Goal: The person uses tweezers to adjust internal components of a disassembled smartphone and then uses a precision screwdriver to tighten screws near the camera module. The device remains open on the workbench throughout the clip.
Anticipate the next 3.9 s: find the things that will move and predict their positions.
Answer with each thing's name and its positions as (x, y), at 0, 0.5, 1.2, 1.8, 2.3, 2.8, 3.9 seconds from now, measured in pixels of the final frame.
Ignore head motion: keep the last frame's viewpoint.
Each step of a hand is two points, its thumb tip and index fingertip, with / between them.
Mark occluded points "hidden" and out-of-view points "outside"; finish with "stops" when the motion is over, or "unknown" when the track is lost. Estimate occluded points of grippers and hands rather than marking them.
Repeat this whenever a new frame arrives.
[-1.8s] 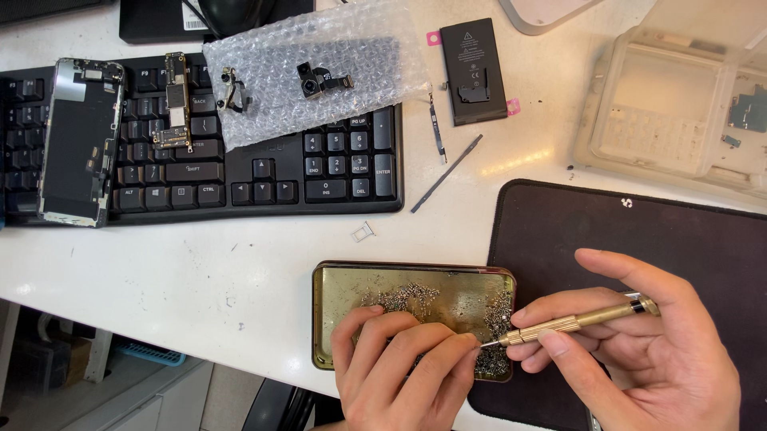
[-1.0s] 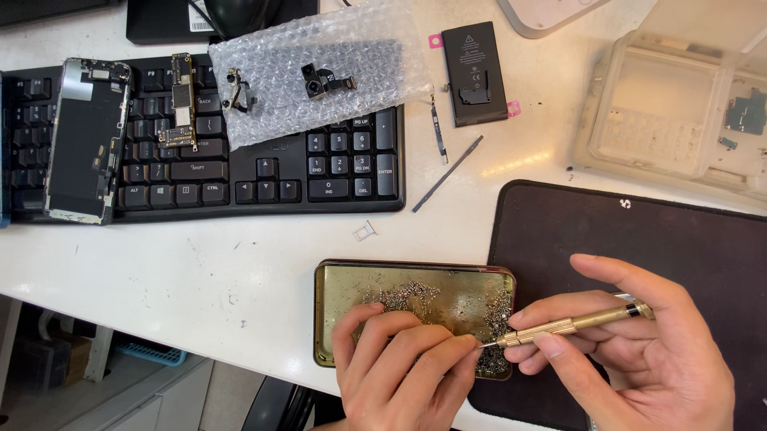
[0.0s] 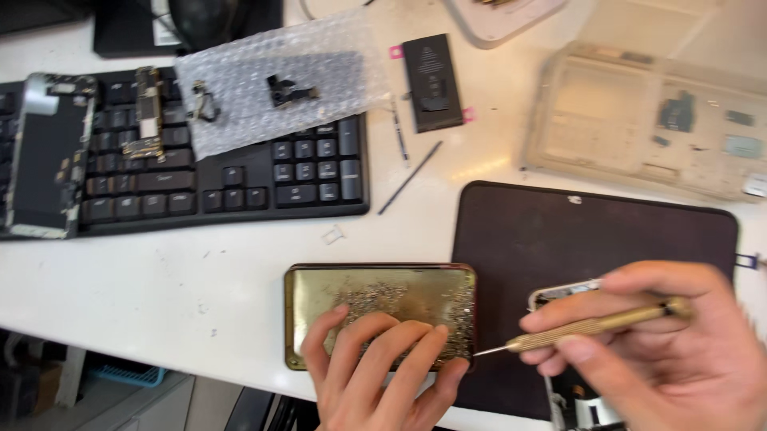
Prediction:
gold precision screwdriver: (587, 327) (652, 338) (626, 330) (598, 319) (588, 319) stops
open white smartphone housing: (581, 365) (581, 365) (619, 359) (613, 344) stops
left hand: (456, 357)/(439, 337) (532, 380)/(526, 332) (542, 328)/(561, 316) (540, 333)/(553, 312) (542, 333)/(552, 313) (541, 333)/(550, 313) (540, 331)/(544, 309)
right hand: (584, 330)/(611, 276) (645, 346)/(648, 332) (611, 352)/(613, 329) (591, 348)/(593, 320) (584, 347)/(585, 323) (584, 347)/(583, 320) (582, 348)/(575, 317)

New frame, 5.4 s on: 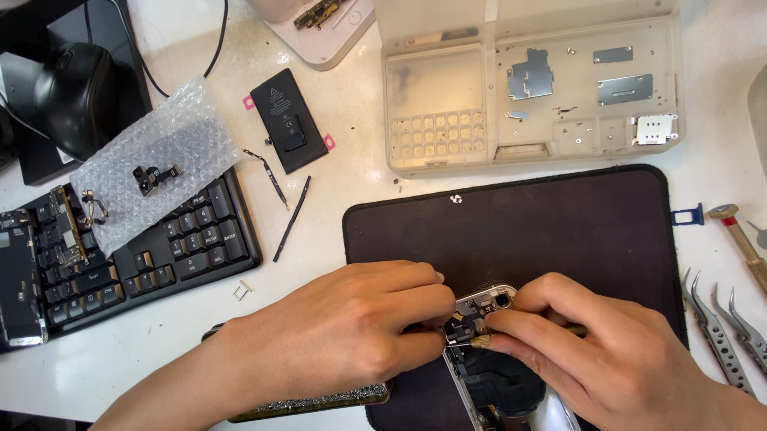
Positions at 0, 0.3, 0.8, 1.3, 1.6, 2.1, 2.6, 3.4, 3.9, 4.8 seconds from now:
gold precision screwdriver: (509, 338) (508, 337) (568, 325) (624, 306) (679, 319) stops
open white smartphone housing: (506, 371) (504, 371) (509, 391) outside outside outside outside outside outside outside
left hand: (409, 369)/(413, 345) (409, 369)/(409, 348) (409, 361)/(431, 345) outside outside outside outside outside outside outside
right hand: (498, 358)/(496, 323) (498, 360)/(495, 323) (585, 339)/(588, 300) (614, 353)/(642, 331) outside/(568, 375) outside/(584, 430) outside/(604, 423) outside outside outside

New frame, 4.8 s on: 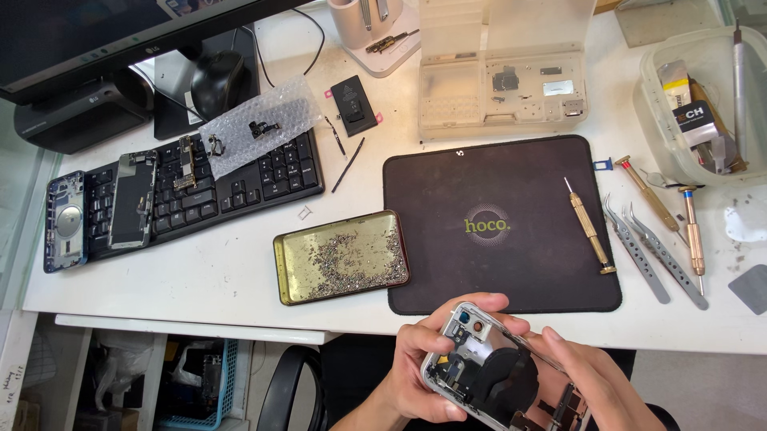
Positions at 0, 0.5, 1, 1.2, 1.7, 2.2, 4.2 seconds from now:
open white smartphone housing: (503, 378) (490, 390) (484, 388) (484, 390) (483, 389) (482, 390) (471, 370)
left hand: (464, 409)/(449, 343) (460, 424)/(441, 364) (453, 427)/(430, 368) (452, 430)/(430, 375) outside/(428, 376) (450, 429)/(430, 374) (387, 360)/(416, 334)
right hand: (554, 394)/(554, 330) (539, 386)/(550, 346) (536, 395)/(537, 355) (539, 400)/(539, 360) (533, 406)/(539, 363) (532, 407)/(537, 365) (543, 408)/(534, 392)

